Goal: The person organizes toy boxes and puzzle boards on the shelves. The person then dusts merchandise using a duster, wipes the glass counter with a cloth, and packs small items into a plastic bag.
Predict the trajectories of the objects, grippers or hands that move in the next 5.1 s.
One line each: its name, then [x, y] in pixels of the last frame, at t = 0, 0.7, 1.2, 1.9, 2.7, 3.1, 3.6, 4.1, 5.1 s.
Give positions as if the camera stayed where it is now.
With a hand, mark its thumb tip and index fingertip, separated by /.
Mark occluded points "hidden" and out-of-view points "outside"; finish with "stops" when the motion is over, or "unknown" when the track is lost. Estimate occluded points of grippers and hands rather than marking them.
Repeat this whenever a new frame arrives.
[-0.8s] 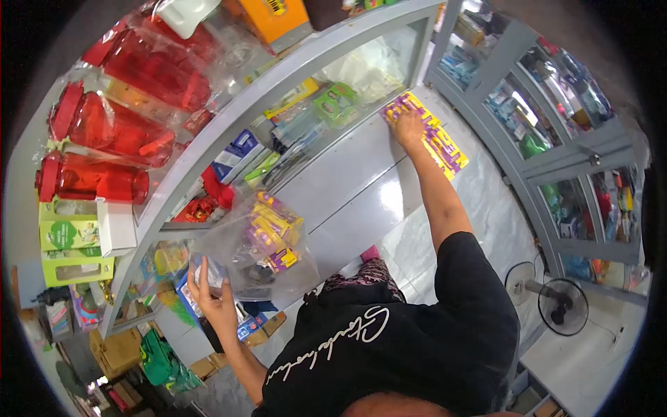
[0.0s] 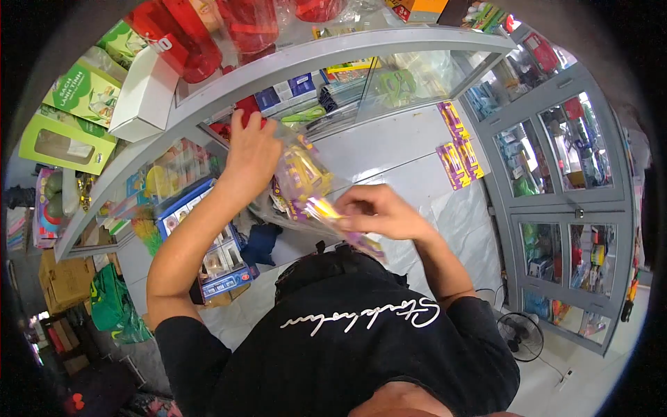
clear plastic bag of purple and yellow packs: [300, 182] [323, 185] [326, 168] [308, 179] [316, 184] [311, 183] [294, 186] [307, 182] [296, 188]
purple and yellow blister pack: [452, 121] [452, 121] [449, 116] [385, 185] hidden hidden hidden hidden hidden
purple and yellow blister pack: [453, 166] [453, 166] [453, 166] [453, 166] [452, 161] [443, 165] [307, 197] hidden hidden
purple and yellow blister pack: [470, 160] [470, 160] [470, 160] [470, 160] [470, 160] [470, 160] [470, 160] [470, 160] [327, 208]
left hand: [268, 153]/[277, 140] [295, 158]/[289, 141] [277, 206]/[266, 191] [274, 210]/[272, 171] [276, 210]/[267, 160] [275, 210]/[264, 163] [272, 207]/[261, 162] [271, 203]/[259, 158] [272, 210]/[261, 165]
right hand: [346, 217]/[344, 207] [412, 164]/[406, 153] [448, 122]/[457, 118] [399, 197]/[391, 185] [448, 168]/[461, 163] [443, 169]/[452, 169] [305, 196]/[321, 187] [381, 178]/[387, 166] [330, 211]/[344, 203]

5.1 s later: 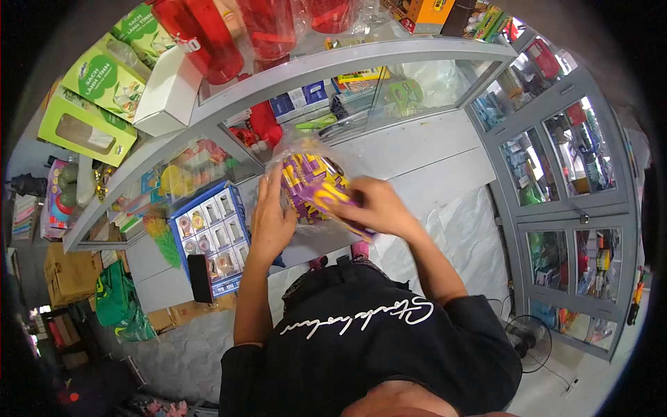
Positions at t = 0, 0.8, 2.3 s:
left hand: [287, 206]/[278, 163] [287, 224]/[262, 148] [339, 194]/[333, 170]
right hand: [342, 207]/[355, 201] [344, 193]/[346, 184] [336, 210]/[327, 189]

